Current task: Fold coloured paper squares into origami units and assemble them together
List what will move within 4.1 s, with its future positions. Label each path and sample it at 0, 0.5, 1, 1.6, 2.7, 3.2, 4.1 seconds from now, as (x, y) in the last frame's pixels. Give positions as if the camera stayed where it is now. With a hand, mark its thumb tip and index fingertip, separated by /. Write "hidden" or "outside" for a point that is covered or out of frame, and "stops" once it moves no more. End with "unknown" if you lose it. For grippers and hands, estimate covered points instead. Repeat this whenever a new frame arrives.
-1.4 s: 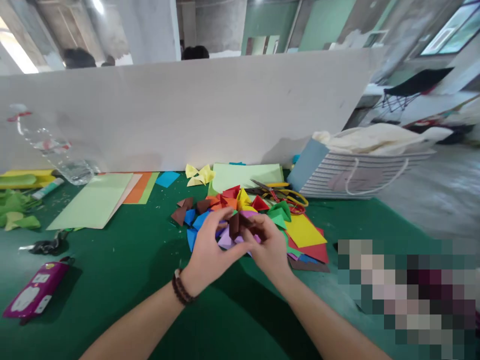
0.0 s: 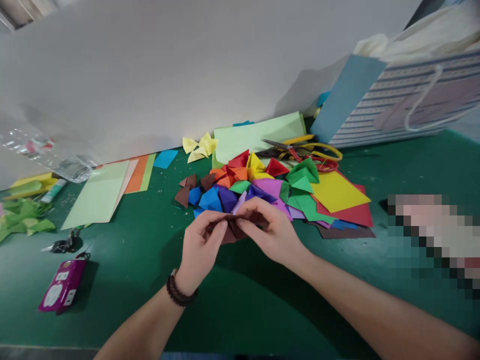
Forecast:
brown origami unit: (231, 228) (235, 228) (232, 219) (235, 230) (227, 227) (225, 236) (221, 237)
left hand: (227, 223)/(234, 220) (229, 228)/(230, 222) (229, 223)/(224, 213) (230, 225)/(232, 223) (221, 227)/(226, 226) (214, 237)/(223, 237) (217, 238)/(220, 239)
right hand: (239, 220)/(238, 220) (244, 217)/(238, 221) (238, 220)/(232, 204) (243, 222)/(244, 223) (234, 231)/(233, 234) (233, 238)/(233, 236) (228, 244)/(230, 245)

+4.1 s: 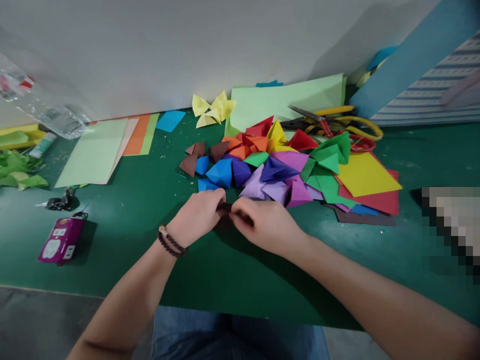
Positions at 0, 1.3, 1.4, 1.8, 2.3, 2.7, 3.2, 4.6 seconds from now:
brown origami unit: (227, 209) (247, 195) (247, 195) (245, 197) (243, 201) (244, 192) (242, 193) (247, 196)
left hand: (222, 209)/(225, 210) (244, 192)/(240, 176) (245, 195)/(237, 174) (245, 197)/(235, 184) (246, 194)/(240, 188) (232, 178)/(237, 172) (234, 180)/(237, 181) (244, 193)/(253, 195)
right hand: (235, 216)/(236, 218) (254, 192)/(250, 183) (255, 191)/(250, 185) (254, 191)/(248, 193) (250, 195)/(249, 199) (252, 203)/(249, 200) (250, 202)/(246, 186) (246, 197)/(255, 198)

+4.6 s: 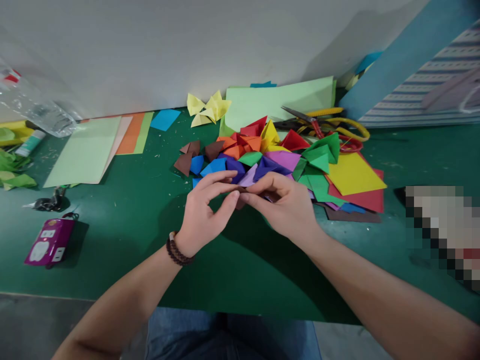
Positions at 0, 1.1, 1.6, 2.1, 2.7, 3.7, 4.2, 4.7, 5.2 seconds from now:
brown origami unit: (240, 195) (240, 183) (238, 195) (238, 196) (219, 206) (237, 191) (238, 199) (242, 194) (234, 202)
brown origami unit: (182, 165) (182, 165) (182, 165) (182, 165) (182, 165) (198, 199) (213, 204) (213, 203) (212, 214)
left hand: (237, 192)/(246, 194) (229, 179)/(241, 174) (245, 204)/(243, 180) (235, 195)/(238, 193) (171, 160)/(161, 149) (200, 208)/(209, 193) (206, 211)/(207, 203) (210, 206)/(206, 200) (217, 206)/(206, 201)
right hand: (239, 196)/(248, 197) (253, 190)/(251, 168) (251, 187)/(246, 184) (241, 196)/(234, 191) (231, 200)/(222, 195) (243, 181)/(240, 181) (231, 206)/(225, 188) (239, 197)/(233, 180) (235, 210)/(222, 187)

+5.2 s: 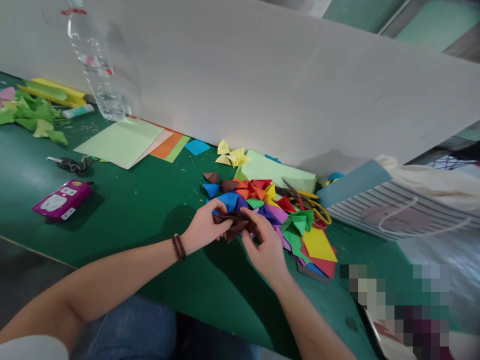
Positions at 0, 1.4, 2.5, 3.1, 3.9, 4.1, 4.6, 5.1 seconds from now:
brown origami unit: (246, 224) (254, 214) (251, 219) (243, 213) (240, 234) (241, 235) (239, 229) (232, 218)
brown origami unit: (228, 226) (194, 219) stops
blue origami unit: (229, 201) (229, 205) (242, 216) (249, 223) (251, 244) (251, 245) (254, 234) (240, 224)
left hand: (233, 222)/(226, 216) (226, 213)/(232, 199) (243, 216)/(238, 206) (245, 231)/(243, 208) (238, 233)/(243, 233) (237, 234)/(243, 235) (238, 234)/(248, 227) (235, 231)/(237, 224)
right hand: (244, 231)/(241, 210) (256, 219)/(258, 205) (247, 226)/(247, 207) (249, 224)/(247, 208) (247, 233)/(244, 227) (247, 233)/(244, 229) (248, 231)/(247, 228) (241, 225)/(243, 223)

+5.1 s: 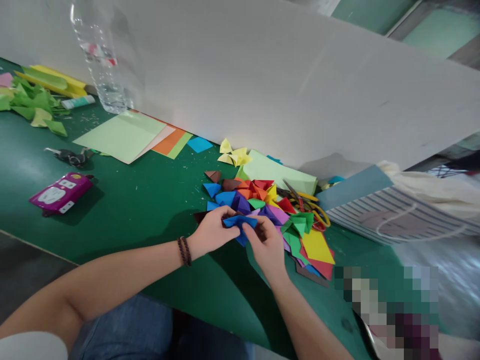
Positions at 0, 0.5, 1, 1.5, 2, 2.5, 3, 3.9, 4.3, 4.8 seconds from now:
brown origami unit: (234, 217) (231, 218) (238, 225) (239, 222) (241, 223) (236, 224) (247, 233) (238, 226) (236, 227) (235, 236)
blue origami unit: (241, 223) (251, 223) (259, 217) (250, 218) (237, 233) (242, 234) (241, 236) (240, 244) stops
left hand: (237, 230)/(239, 223) (248, 234)/(243, 214) (245, 227)/(244, 221) (243, 221)/(230, 214) (236, 221)/(233, 218) (245, 235)/(239, 228) (231, 234)/(242, 234) (234, 230)/(234, 229) (232, 232)/(231, 229) (238, 224)/(237, 227)
right hand: (243, 224)/(244, 223) (263, 219)/(257, 212) (263, 216)/(258, 207) (254, 225)/(244, 212) (247, 227)/(241, 214) (247, 234)/(245, 229) (243, 235)/(245, 229) (241, 228)/(242, 233) (239, 229)/(239, 235) (239, 228)/(240, 229)

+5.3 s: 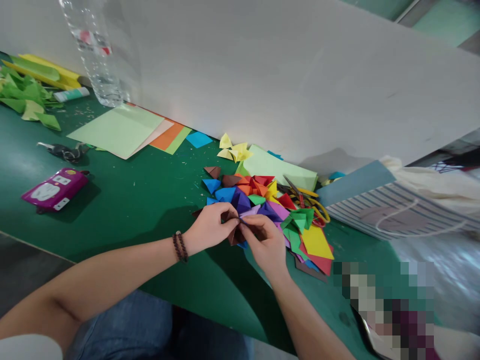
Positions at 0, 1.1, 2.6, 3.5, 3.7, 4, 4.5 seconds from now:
brown origami unit: (235, 233) (239, 239) (251, 245) (250, 244) (246, 240) (240, 230) (232, 226)
blue origami unit: (242, 243) (241, 251) (241, 235) (242, 237) (240, 234) (233, 225) (227, 227)
left hand: (236, 221)/(237, 225) (236, 228)/(238, 231) (237, 236)/(249, 227) (236, 234)/(247, 229) (231, 232)/(244, 228) (232, 225)/(239, 225) (225, 222)/(238, 218)
right hand: (243, 225)/(242, 222) (242, 229)/(243, 236) (251, 240)/(249, 242) (250, 239)/(247, 239) (248, 236)/(244, 235) (245, 228)/(245, 232) (242, 226)/(241, 230)

